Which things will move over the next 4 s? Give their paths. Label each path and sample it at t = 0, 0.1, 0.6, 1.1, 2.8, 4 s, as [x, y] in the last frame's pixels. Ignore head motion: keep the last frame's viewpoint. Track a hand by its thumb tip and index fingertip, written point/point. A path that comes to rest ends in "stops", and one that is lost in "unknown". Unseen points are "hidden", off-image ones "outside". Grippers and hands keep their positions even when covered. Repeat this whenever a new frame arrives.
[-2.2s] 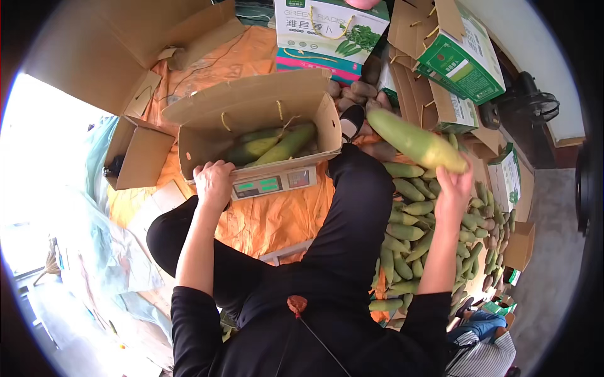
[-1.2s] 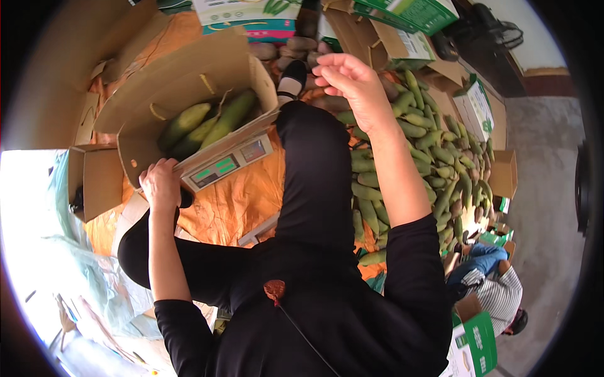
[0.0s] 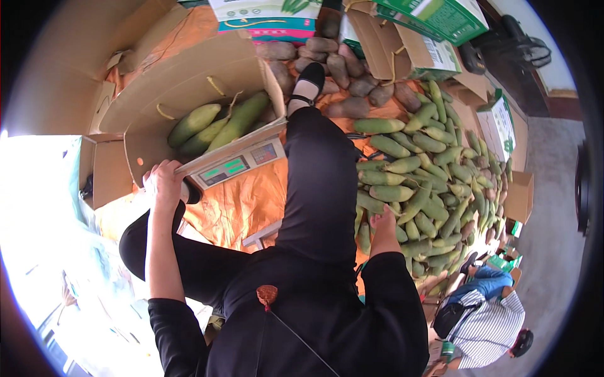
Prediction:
green radish: [372, 204] [374, 204] [385, 181] [374, 68] [208, 131] [208, 131]
left hand: [182, 174]/[179, 170] [182, 174]/[179, 169] [184, 173]/[182, 169] [187, 171]/[185, 168] [152, 160]/[132, 143] [158, 161]/[134, 145]
right hand: [386, 204]/[382, 207] [386, 204]/[382, 207] [381, 185]/[391, 179] [398, 84]/[420, 58] [354, 209]/[354, 208] [385, 197]/[385, 201]

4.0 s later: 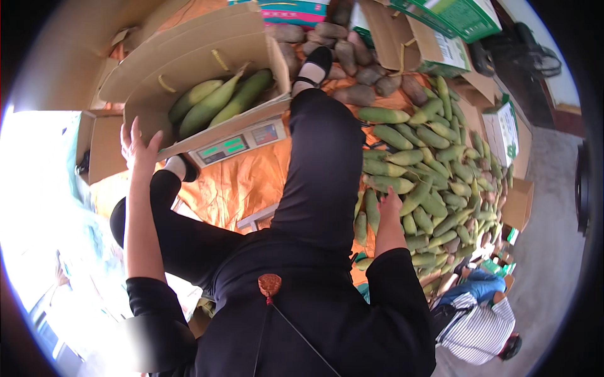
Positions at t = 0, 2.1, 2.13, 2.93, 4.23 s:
left hand: [158, 134]/[135, 117] [195, 171]/[174, 140] [195, 171]/[174, 140] [131, 158]/[114, 138] [137, 129]/[132, 122]
right hand: [387, 189]/[386, 194] [242, 93]/[223, 55] [242, 90]/[224, 50] [292, 38]/[295, 29] [282, 64]/[291, 53]

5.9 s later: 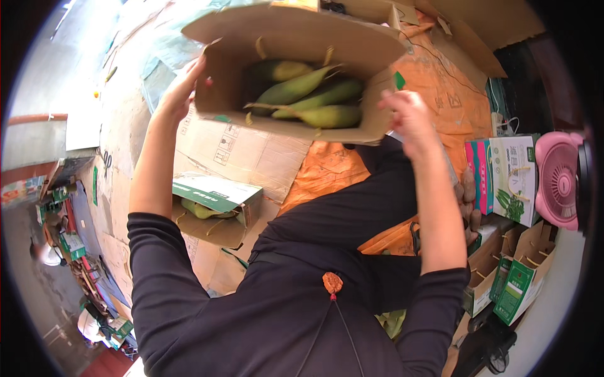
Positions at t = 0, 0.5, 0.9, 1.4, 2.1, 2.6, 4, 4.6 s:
cardboard gift box with yellow handles: [294, 80] [195, 179] [220, 155] [220, 155] [220, 155] [220, 155] hidden hidden
cardboard gift box with yellow handles: hidden [449, 306] [449, 306] [449, 306] [446, 307] [434, 318] [554, 254] [479, 165]
left hand: [203, 57]/[206, 58] [170, 146]/[167, 140] [169, 122]/[167, 114] [207, 46]/[202, 31] [323, 92]/[335, 79] [348, 89]/[360, 79] [487, 99]/[518, 93] [447, 131]/[451, 132]
right hand: [386, 92]/[390, 95] [243, 172]/[246, 171] [347, 109]/[345, 105] [507, 227]/[506, 221] [462, 264]/[467, 268] [435, 295]/[438, 298] [492, 320]/[504, 315] [500, 267]/[510, 259]

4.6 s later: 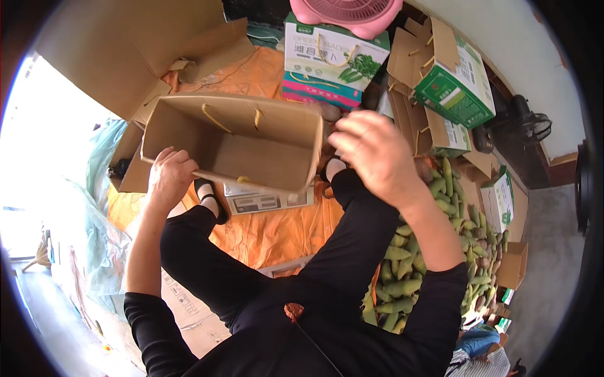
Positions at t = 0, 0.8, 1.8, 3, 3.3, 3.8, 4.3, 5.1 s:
cardboard gift box with yellow handles: [234, 146] [280, 152] [271, 147] [262, 153] [261, 153] [269, 155] [268, 160] [264, 154]
green radish: hidden hidden [391, 258] [249, 157] [284, 162] stops
green radish: hidden hidden hidden hidden hidden hidden [404, 279] [404, 258]
left hand: [193, 173]/[194, 170] [237, 177]/[243, 163] [239, 178]/[239, 172] [238, 188]/[239, 184] [237, 188]/[238, 183] [230, 185]/[233, 177] [229, 185]/[229, 177] [236, 187]/[238, 184]
right hand: [352, 160]/[343, 144] [354, 256]/[353, 254] [376, 250]/[379, 257] [278, 166]/[274, 151] [280, 162]/[278, 141] [420, 208]/[426, 202] [406, 284]/[411, 290] [395, 273]/[401, 268]

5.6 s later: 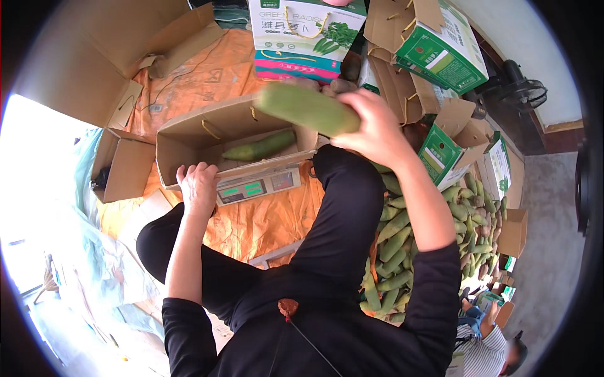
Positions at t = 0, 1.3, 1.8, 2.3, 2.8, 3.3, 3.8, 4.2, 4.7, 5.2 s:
green radish: [308, 108] hidden hidden hidden [245, 160] stops
green radish: hidden hidden [390, 207] [389, 209] [391, 211] [383, 128] [220, 139] [229, 149] stops
right hand: [339, 140]/[343, 106] [384, 181]/[389, 173] [394, 223]/[401, 218] [392, 228]/[406, 217] [384, 224]/[391, 224] [390, 161]/[399, 139] [243, 139]/[240, 105] [382, 136]/[386, 125] [395, 266]/[396, 257] [375, 279]/[372, 272]

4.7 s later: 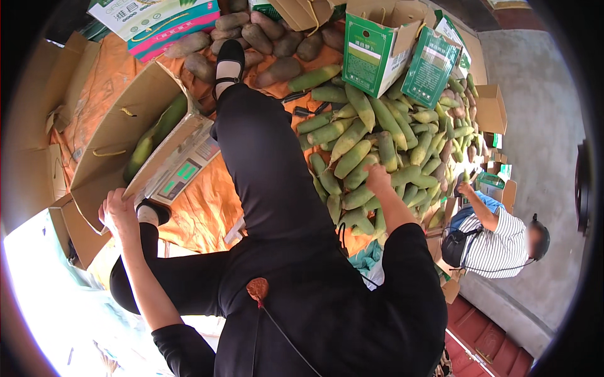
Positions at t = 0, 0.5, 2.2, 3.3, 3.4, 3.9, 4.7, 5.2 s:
cardboard gift box with yellow handles: [140, 146] [137, 143] [131, 144] [127, 155] [134, 147] [133, 146] [127, 148] [123, 151]
green radish: hidden hidden hidden [349, 170] [362, 171] [366, 172] [270, 38] [127, 140]
left hand: [130, 198]/[126, 193] [134, 198]/[129, 193] [133, 194]/[130, 192] [105, 230]/[94, 212] [106, 231]/[96, 215] [115, 222]/[111, 211] [116, 222]/[118, 213] [119, 225]/[118, 215]
right hand: [370, 179]/[367, 169] [355, 200]/[349, 194] [269, 55]/[273, 36] [351, 174]/[358, 176] [350, 173]/[356, 177] [355, 172]/[359, 178] [292, 96]/[286, 57] [164, 137]/[146, 112]

